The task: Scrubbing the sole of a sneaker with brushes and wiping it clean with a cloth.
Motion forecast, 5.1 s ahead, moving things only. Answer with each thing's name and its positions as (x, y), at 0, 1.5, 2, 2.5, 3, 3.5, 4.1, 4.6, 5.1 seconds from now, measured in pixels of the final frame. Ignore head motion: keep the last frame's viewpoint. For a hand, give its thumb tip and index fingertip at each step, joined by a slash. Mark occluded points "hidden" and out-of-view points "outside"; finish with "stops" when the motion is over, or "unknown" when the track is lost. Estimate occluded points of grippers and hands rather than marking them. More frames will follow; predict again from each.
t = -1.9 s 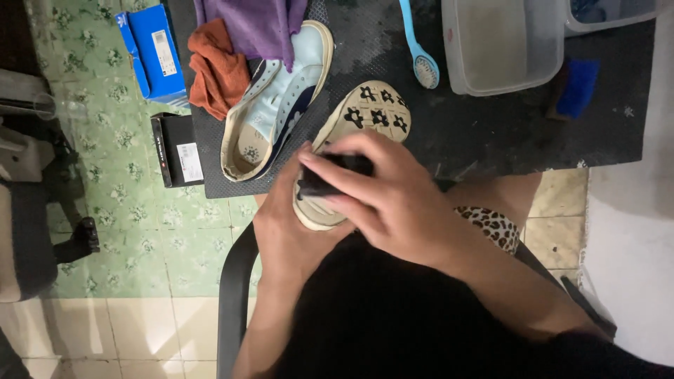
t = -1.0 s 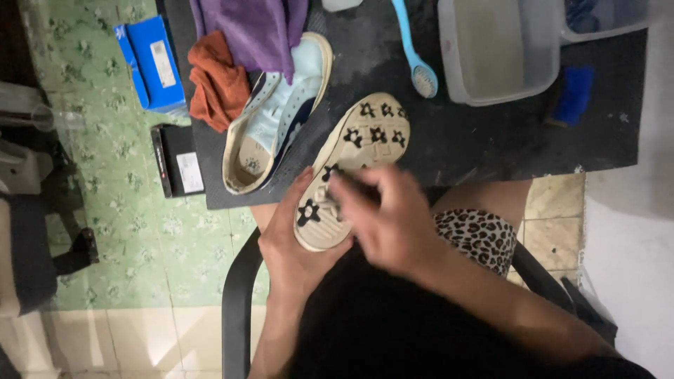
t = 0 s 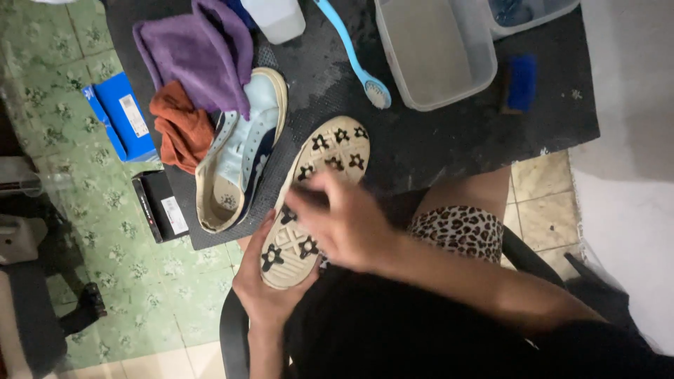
blue sneaker with cream flower-patterned sole: (311, 195) (302, 199) (306, 204) (301, 201) (299, 199) (304, 201) (294, 194) (295, 199) (295, 207)
dark scrub brush with pale bristles: (310, 198) (343, 187) (367, 172) (377, 161) (364, 171) (367, 160) (364, 158) (423, 169) (376, 178)
left hand: (316, 259)/(265, 225) (302, 259)/(259, 221) (302, 259)/(259, 223) (299, 256)/(254, 220) (297, 254)/(253, 214) (297, 256)/(257, 214) (290, 256)/(251, 211) (285, 257)/(248, 210) (284, 265)/(249, 219)
right hand: (305, 201)/(295, 181) (320, 228)/(322, 177) (336, 190)/(358, 146) (352, 192)/(363, 147) (342, 205)/(343, 163) (354, 204)/(337, 162) (359, 196)/(348, 152) (439, 191)/(428, 150) (370, 201)/(374, 156)

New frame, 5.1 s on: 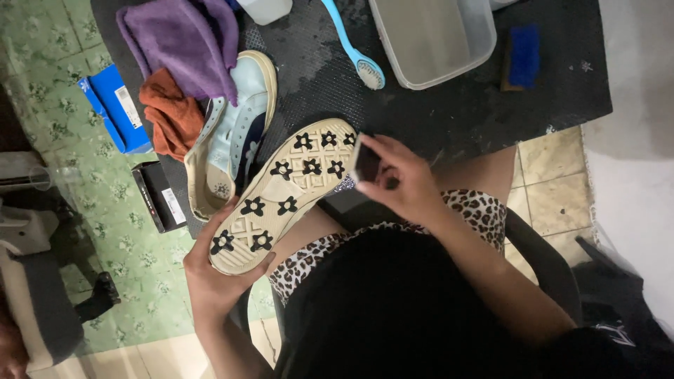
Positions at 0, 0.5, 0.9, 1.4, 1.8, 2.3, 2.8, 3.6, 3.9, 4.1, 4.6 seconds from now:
blue sneaker with cream flower-patterned sole: (281, 194) (278, 197) (280, 197) (283, 197) (286, 200) (286, 196) (288, 196) (296, 201) (302, 196) (297, 192) (293, 197)
dark scrub brush with pale bristles: (366, 162) (316, 157) (380, 126) (369, 133) (320, 153) (306, 179) (348, 137) (346, 112) (361, 125) (296, 219) (294, 248)
left hand: (272, 253)/(234, 207) (277, 257)/(235, 207) (278, 255)/(233, 205) (283, 256)/(237, 207) (287, 257)/(241, 204) (289, 255)/(245, 201) (293, 254)/(245, 203) (302, 262)/(252, 216) (306, 257)/(258, 207) (303, 256)/(253, 205) (304, 255)/(253, 197)
right hand: (361, 186)/(364, 139) (304, 185)/(309, 139) (404, 106)/(365, 114) (360, 146)/(363, 116) (309, 167)/(304, 133) (297, 205)/(284, 170) (331, 156)/(326, 137) (332, 134)/(327, 109) (343, 137)/(347, 139) (292, 219)/(286, 186) (295, 257)/(269, 233)

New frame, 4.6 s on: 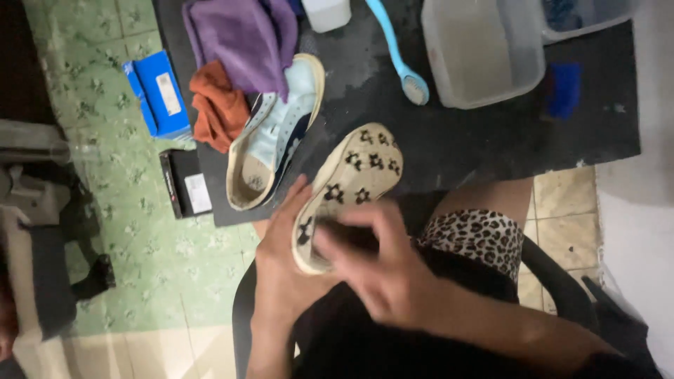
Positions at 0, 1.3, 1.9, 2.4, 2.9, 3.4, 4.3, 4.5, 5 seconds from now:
blue sneaker with cream flower-patterned sole: (345, 192) (339, 189) (342, 190) (329, 209) (334, 207) (345, 190) (348, 189) (345, 183) (392, 201)
dark scrub brush with pale bristles: (345, 239) (356, 200) (360, 175) (469, 176) (441, 164) (421, 144) (419, 125) (414, 152) (489, 165)
left hand: (349, 249)/(307, 187) (337, 245)/(302, 188) (340, 251)/(300, 190) (314, 287)/(258, 231) (323, 287)/(268, 229) (343, 250)/(299, 210) (339, 249)/(299, 209) (337, 246)/(294, 201) (300, 262)/(315, 222)
right hand: (344, 248)/(325, 222) (358, 224)/(335, 200) (356, 196)/(339, 172) (489, 158)/(465, 127) (439, 153)/(432, 128) (412, 151)/(422, 121) (395, 148)/(392, 125) (402, 169)/(408, 141) (442, 151)/(445, 124)

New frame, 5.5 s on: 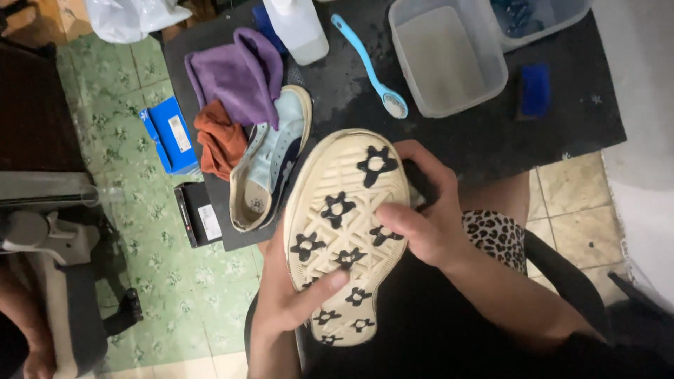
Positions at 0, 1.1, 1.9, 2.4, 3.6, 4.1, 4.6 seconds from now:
blue sneaker with cream flower-patterned sole: (344, 234) (351, 190) (314, 190) (322, 200) hidden hidden (352, 177)
dark scrub brush with pale bristles: (418, 185) (392, 198) (429, 178) (410, 177) (425, 154) stops
orange cloth: (220, 139) (220, 139) (220, 139) (220, 139) (220, 139) (231, 95) (407, 144)
left hand: (346, 273)/(323, 197) (358, 248)/(274, 198) (291, 281)/(323, 238) (294, 297)/(339, 260) unknown
right hand: (381, 206)/(377, 168) (381, 165)/(378, 148) (438, 176)/(430, 160) (414, 168)/(403, 157) (341, 123)/(344, 114) (329, 72)/(339, 88) (409, 152)/(408, 145)

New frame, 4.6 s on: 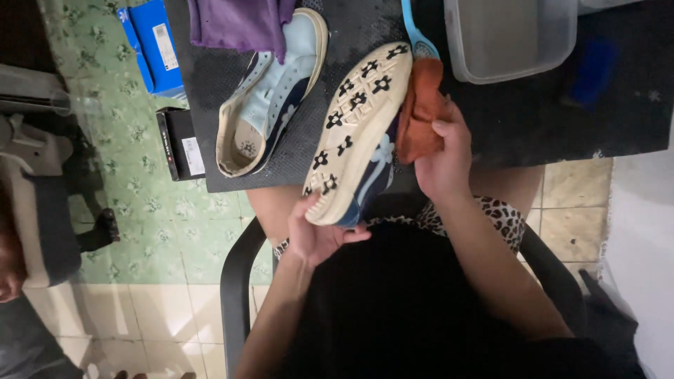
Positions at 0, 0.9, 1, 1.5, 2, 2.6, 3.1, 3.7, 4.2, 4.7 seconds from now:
blue sneaker with cream flower-patterned sole: (358, 137) (341, 143) (325, 151) (339, 135) (336, 133) (333, 132) (308, 160) (348, 144) (340, 152) (347, 133)
orange cloth: (423, 108) (389, 93) (356, 114) (463, 201) hidden hidden (355, 118) (406, 99) (389, 74) (295, 253)
left hand: (314, 197)/(351, 192) (352, 181)/(312, 164) (345, 180)/(308, 162) (315, 182)/(297, 164) (337, 185)/(297, 158) (315, 180)/(293, 159) (326, 188)/(298, 155) (353, 216)/(310, 159) (355, 204)/(302, 158) (348, 196)/(302, 149)
right hand: (431, 120)/(432, 112) (368, 152)/(370, 158) (342, 189)/(346, 192) (522, 197)/(452, 143) (354, 135)/(348, 116) (332, 179)/(324, 179) (322, 190)/(293, 167) (455, 80)/(437, 44) (352, 128)/(348, 90) (296, 239)/(268, 256)

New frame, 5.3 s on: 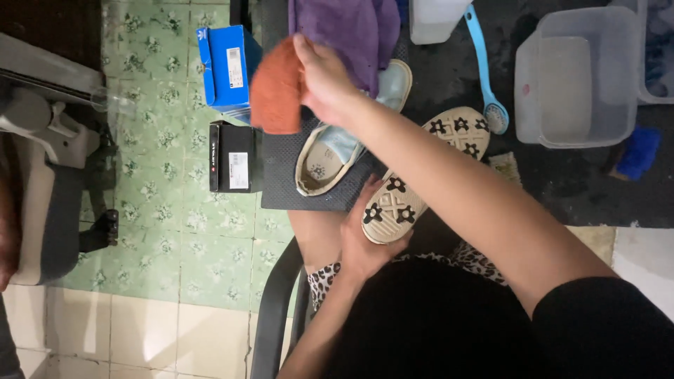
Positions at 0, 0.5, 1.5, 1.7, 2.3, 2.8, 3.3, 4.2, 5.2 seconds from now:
dark scrub brush with pale bristles: (505, 167) (510, 179) (509, 181) (521, 192) (548, 189) (577, 76) (573, 80) hidden (557, 48)
orange cloth: (278, 88) (310, 100) stops
left hand: (410, 233)/(378, 180) (412, 256)/(365, 202) (415, 266)/(368, 217) (416, 250)/(372, 207) (411, 240)/(371, 198) (416, 239)/(378, 188) (411, 237)/(380, 181) (417, 241)/(387, 184) (412, 239)/(386, 184)
right hand: (298, 37)/(287, 53) (511, 175)/(527, 167) (496, 202)/(525, 178) (520, 205)/(519, 173) (581, 188)/(559, 169) (565, 77)/(605, 43) (569, 81)/(584, 42) unknown

